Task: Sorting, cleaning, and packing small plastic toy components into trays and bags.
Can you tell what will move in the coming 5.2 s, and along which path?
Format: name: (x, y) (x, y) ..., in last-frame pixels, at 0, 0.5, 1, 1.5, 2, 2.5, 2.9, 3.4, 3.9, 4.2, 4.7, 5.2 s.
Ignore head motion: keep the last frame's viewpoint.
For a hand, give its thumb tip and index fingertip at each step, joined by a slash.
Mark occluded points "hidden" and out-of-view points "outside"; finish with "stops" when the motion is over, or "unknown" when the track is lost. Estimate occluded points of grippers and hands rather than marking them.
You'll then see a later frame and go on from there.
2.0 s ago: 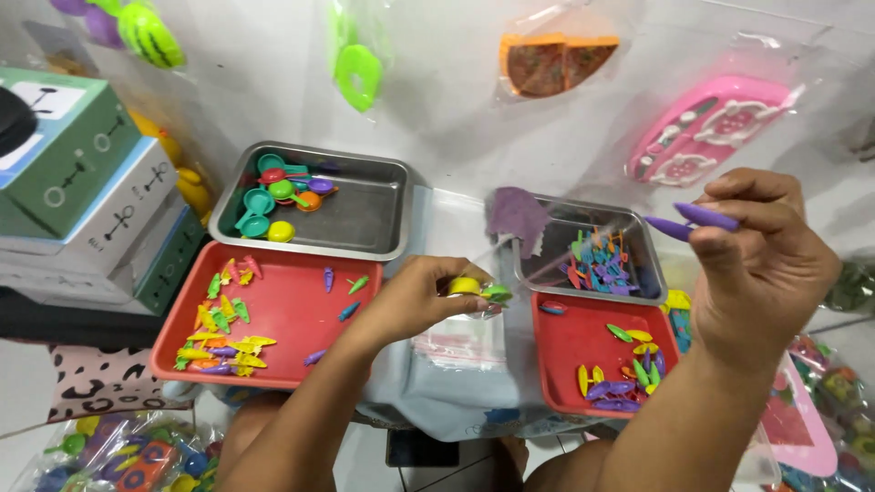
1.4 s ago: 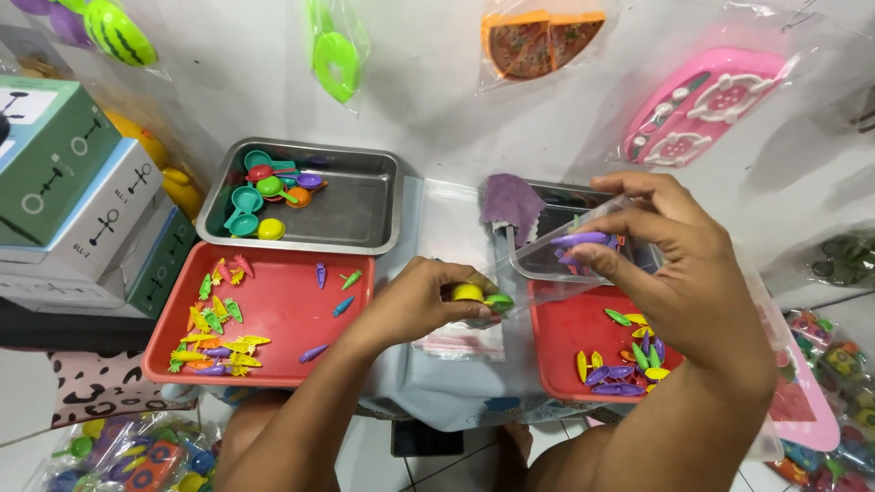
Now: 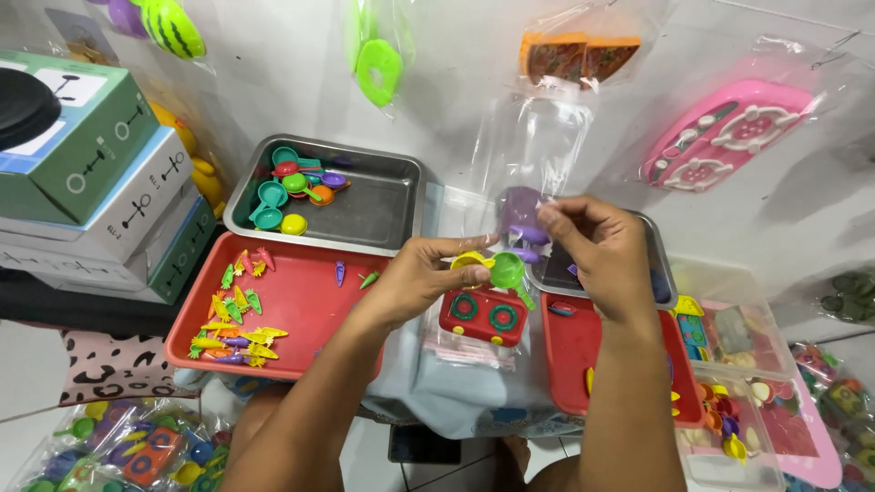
pair of purple toy eggplants: (528, 242) (523, 230) (513, 233) (508, 236) (515, 229) (517, 233) (512, 238) (521, 245) (520, 240) (518, 246) stops
left hand: (489, 276)/(492, 247) (488, 270)/(485, 237) (483, 265)/(478, 234) (485, 270)/(483, 237) (481, 265)/(481, 240) (480, 265)/(482, 242) (483, 269)/(482, 242) (482, 271)/(485, 240) (486, 267)/(487, 246) (482, 264)/(484, 239) (485, 263)/(488, 230) (486, 280)/(489, 245)
right hand: (542, 213)/(539, 210) (555, 208)/(544, 187) (525, 239)/(529, 219) (528, 242)/(533, 234) (503, 264)/(512, 226) (514, 231)/(517, 224) (518, 240)/(520, 231) (532, 228)/(536, 218) (516, 250)/(522, 233) (535, 232)/(542, 213) (520, 237)/(526, 218) (518, 244)/(528, 216)

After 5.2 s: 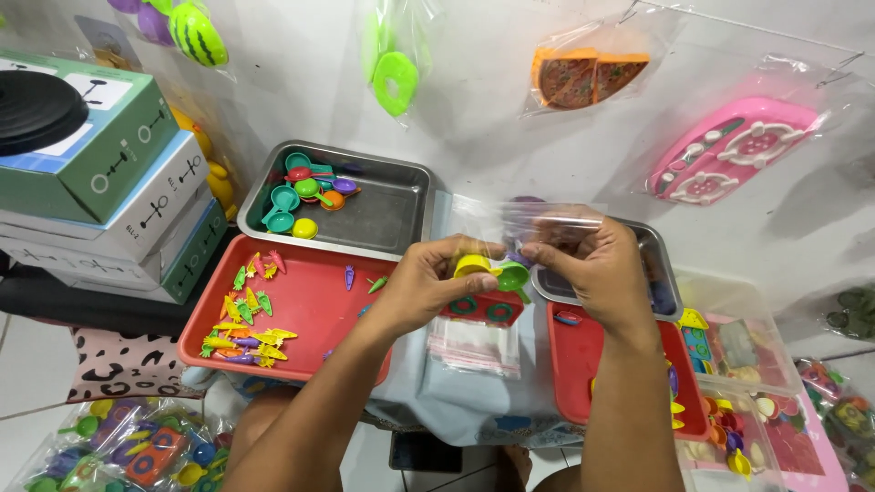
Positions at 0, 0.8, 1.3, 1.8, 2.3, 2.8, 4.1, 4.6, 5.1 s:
clear plastic bag with red toy stove and pans: (492, 277) (458, 269) (446, 270) (469, 274) (486, 278) (490, 278) (524, 303) (515, 306) (511, 306)
pair of purple toy eggplants: (520, 256) (469, 285) (457, 292) (470, 294) (486, 291) (486, 296) (517, 321) (511, 321) (508, 323)
pair of small blue toy vegetables: hidden hidden hidden (556, 232) (512, 225) (569, 222) (571, 256) (560, 252) (554, 257)
left hand: (493, 287)/(496, 253) (432, 217)/(450, 208) (443, 223)/(459, 211) (469, 209)/(483, 198) (499, 228)/(504, 214) (515, 235)/(525, 220) (549, 287)/(552, 267) (539, 283)/(542, 261) (531, 269)/(538, 254)
right hand: (524, 252)/(535, 226) (551, 216)/(506, 228) (471, 289)/(469, 282) (564, 229)/(573, 213) (533, 243)/(506, 229) (578, 232)/(566, 228) (571, 277)/(567, 279) (563, 273)/(559, 279) (562, 278)/(559, 274)

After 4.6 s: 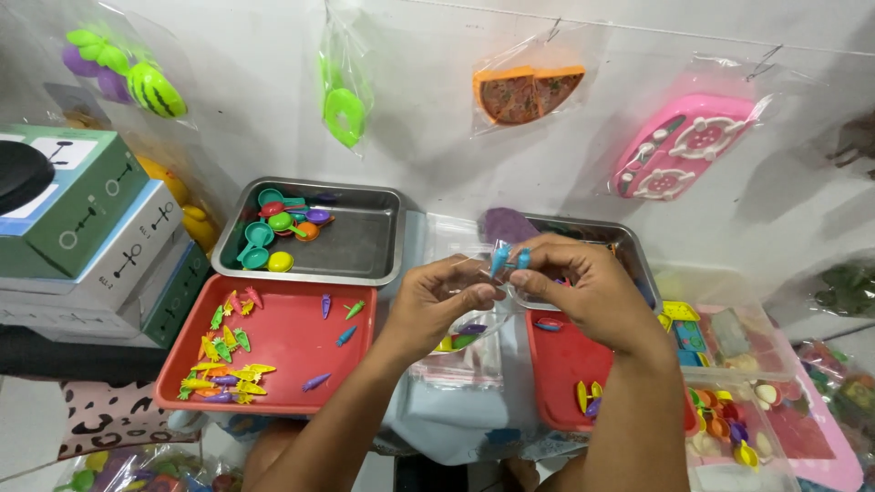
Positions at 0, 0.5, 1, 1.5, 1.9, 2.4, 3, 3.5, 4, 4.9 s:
clear plastic bag with red toy stove and pans: (473, 314) (469, 315) (464, 317) (463, 315) (461, 313) (460, 312) (454, 309) (484, 296) (477, 293) (462, 286)
pair of purple toy eggplants: (470, 329) (468, 331) (464, 332) (466, 331) (463, 332) (462, 329) (457, 322) (496, 298) (495, 273) (482, 267)
pair of small blue toy vegetables: (510, 258) (505, 263) (492, 257) (497, 255) (499, 269) (492, 278) (469, 260) (466, 290) (465, 269) (444, 271)
left hand: (493, 289)/(496, 268) (485, 277)/(492, 261) (476, 271)/(484, 258) (489, 287)/(483, 251) (484, 292)/(479, 250) (487, 295)/(483, 251) (464, 265)/(461, 235) (481, 317)/(484, 264) (476, 305)/(474, 274) (440, 247)/(452, 241)
right hand: (514, 278)/(512, 284) (513, 283)/(511, 279) (510, 263)/(510, 264) (513, 252)/(510, 251) (511, 267)/(511, 270) (506, 277)/(508, 280) (490, 275)/(493, 258) (540, 239)/(551, 233) (507, 246)/(506, 232) (508, 246)/(501, 244)

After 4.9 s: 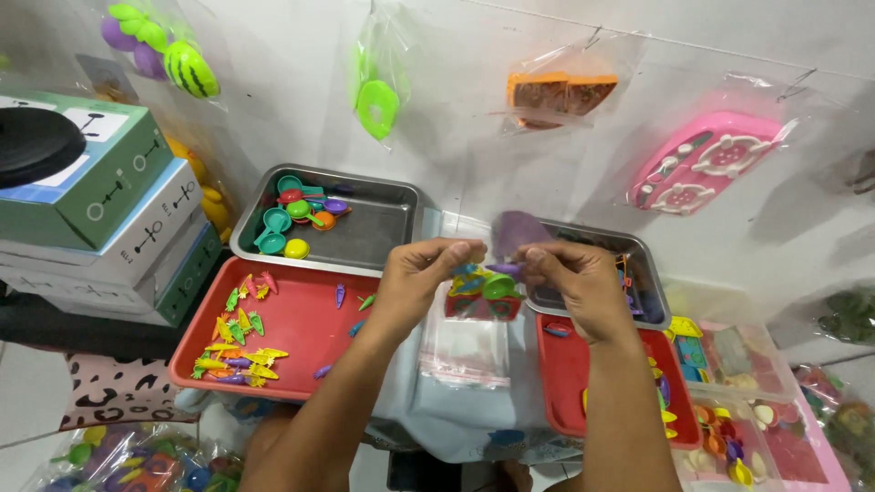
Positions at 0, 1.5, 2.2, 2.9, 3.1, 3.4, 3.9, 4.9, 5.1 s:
clear plastic bag with red toy stove and pans: (484, 287) (473, 299) (478, 294) (511, 284) (494, 265) (494, 261) (502, 263) (500, 284) (498, 281)
pair of purple toy eggplants: (505, 269) (490, 292) (498, 288) (532, 265) (512, 234) (514, 233) (524, 238) hidden hidden
pair of small blue toy vegetables: (466, 271) (459, 293) (464, 287) (488, 264) (467, 245) (468, 241) (478, 241) (473, 251) (469, 254)
left hand: (466, 246)/(477, 242) (448, 285)/(454, 262) (449, 278)/(454, 267) (497, 304)/(492, 267) (486, 280)/(475, 250) (480, 279)/(467, 261) (490, 277)/(478, 255) (480, 261)/(502, 237) (476, 261)/(500, 249)
right hand: (531, 250)/(524, 248) (516, 292)/(516, 276) (516, 292)/(518, 282) (559, 263)/(573, 225) (512, 302)/(525, 251) (510, 292)/(516, 263) (518, 286)/(519, 257) (507, 287)/(528, 234) (485, 285)/(534, 220)

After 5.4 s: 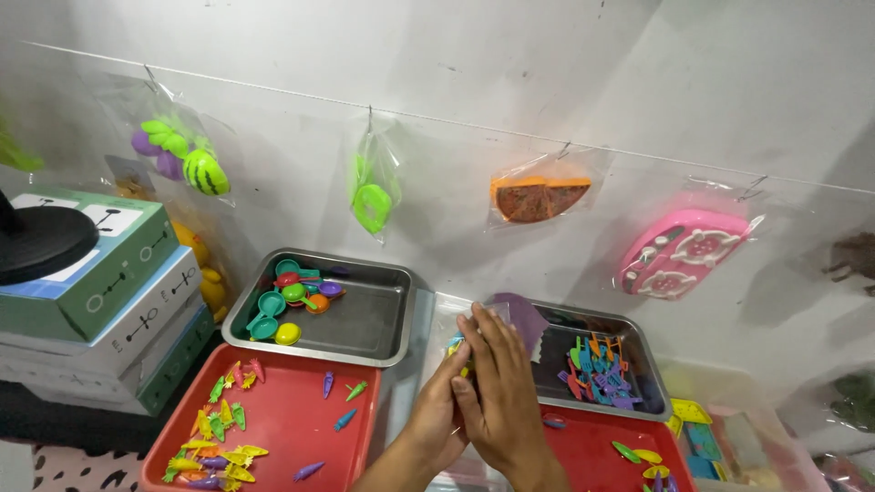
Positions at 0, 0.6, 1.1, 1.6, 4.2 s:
clear plastic bag with red toy stove and pans: (468, 355) (464, 351) (461, 346) (473, 354) outside
pair of small blue toy vegetables: (455, 342) (456, 342) (455, 336) (437, 325) hidden
left hand: (461, 351)/(494, 341) (467, 350)/(491, 331) (465, 348)/(480, 319) (448, 333)/(462, 300) outside
right hand: (454, 374)/(459, 318) (464, 371)/(460, 319) (460, 371)/(457, 315) (487, 355)/(493, 343) (461, 376)/(473, 351)

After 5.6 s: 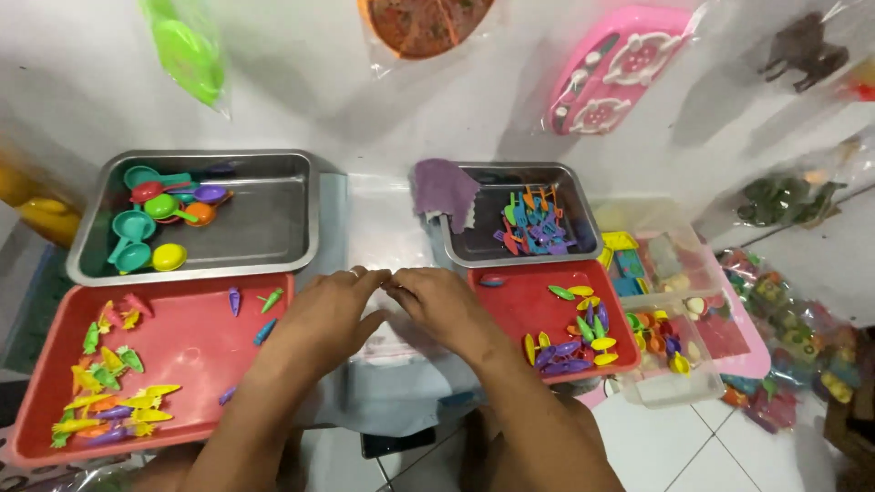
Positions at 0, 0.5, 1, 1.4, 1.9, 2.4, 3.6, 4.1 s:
purple and white cleaning cloth: (444, 190) (424, 180) (411, 276) (407, 281) (346, 273) (299, 266) (219, 239) (271, 218)
yellow toy stove: hidden (593, 252) (593, 252) (593, 252) (593, 252) (606, 224) (130, 363) (208, 275)
left hand: (382, 312)/(384, 278) (368, 311)/(372, 272) (368, 294)/(384, 232) (326, 296)/(342, 264) unknown
right hand: (393, 295)/(401, 296) (417, 220)/(437, 193) (412, 267)/(401, 253) (653, 287)/(652, 282) (563, 256)/(591, 247) (567, 254)/(592, 226) (360, 270)/(370, 202) (354, 272)/(363, 194)

